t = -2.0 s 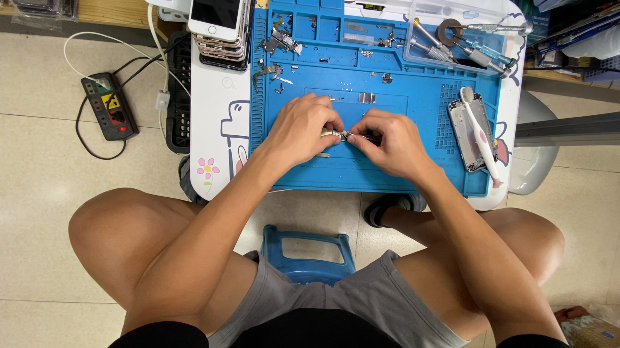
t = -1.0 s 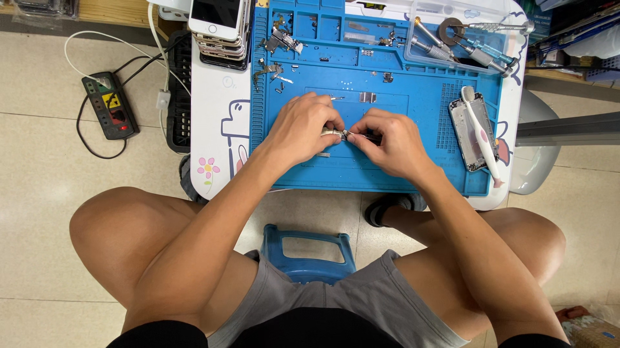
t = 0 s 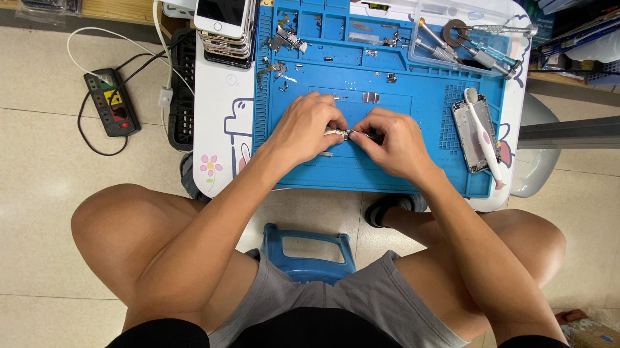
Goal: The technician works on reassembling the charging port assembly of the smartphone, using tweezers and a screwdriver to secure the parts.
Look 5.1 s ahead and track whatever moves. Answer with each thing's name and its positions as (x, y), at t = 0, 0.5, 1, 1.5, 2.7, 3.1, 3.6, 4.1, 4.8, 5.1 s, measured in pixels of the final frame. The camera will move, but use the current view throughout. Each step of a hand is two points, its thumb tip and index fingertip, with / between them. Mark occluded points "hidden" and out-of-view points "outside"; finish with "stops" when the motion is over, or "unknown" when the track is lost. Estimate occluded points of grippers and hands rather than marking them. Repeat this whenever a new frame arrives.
white and pink toothbrush: (484, 137) (484, 137) (484, 137) hidden (480, 134) (485, 131) (402, 145) (396, 136) (389, 140) (390, 138)
curved metal tweezers: (373, 136) (375, 134) (387, 126) (451, 114) (456, 155) (456, 155) hidden hidden hidden hidden
left hand: (338, 138)/(341, 131) (342, 133)/(344, 126) (348, 125)/(341, 129) (314, 44)/(302, 48) (297, 5)/(297, 6) (338, 130)/(325, 129) (333, 133)/(330, 128) (333, 133)/(329, 134) stops
right hand: (357, 134)/(356, 135) (361, 131)/(360, 132) (373, 119)/(372, 114) (439, 106)/(436, 94) (473, 129)/(477, 134) (483, 137)/(489, 140) (409, 148)/(402, 140) (402, 139)/(399, 135) (394, 142)/(392, 141) (393, 140)/(393, 137)

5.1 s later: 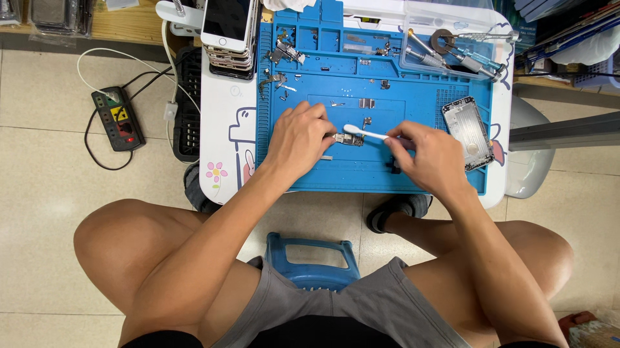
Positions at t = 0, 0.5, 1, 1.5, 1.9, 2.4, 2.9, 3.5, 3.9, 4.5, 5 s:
white and pink toothbrush: (387, 138) (392, 138) (391, 136) (393, 135) (386, 146) (385, 143) (387, 144) (396, 134) (401, 139) (396, 133) (411, 127)
right hand: (391, 141)/(390, 138) (396, 141)/(395, 140) (393, 140)/(393, 137) (397, 140)/(398, 138) (388, 145)/(387, 144) (388, 145)/(387, 143) (390, 146)/(389, 144) (395, 140)/(396, 139) (405, 142)/(404, 141) (396, 135)/(397, 134) (413, 131)/(414, 126)

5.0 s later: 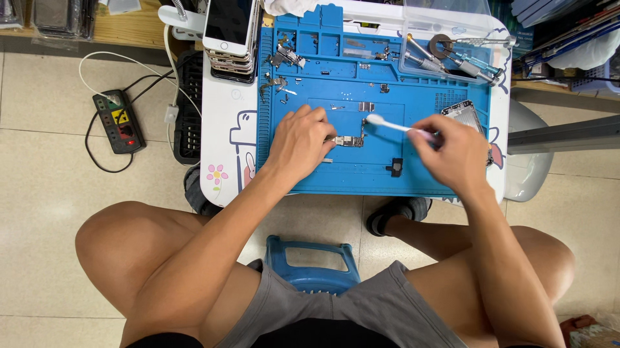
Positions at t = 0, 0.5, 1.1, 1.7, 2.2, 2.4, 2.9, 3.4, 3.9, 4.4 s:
white and pink toothbrush: (412, 130) (490, 132) (478, 139) stops
curved metal tweezers: hidden (448, 157) (447, 151) (446, 132) (372, 141) stops
right hand: (413, 135)/(414, 130) (495, 137)/(496, 132) (436, 142)/(442, 142) (422, 121)/(414, 119) (357, 140)/(355, 140) stops

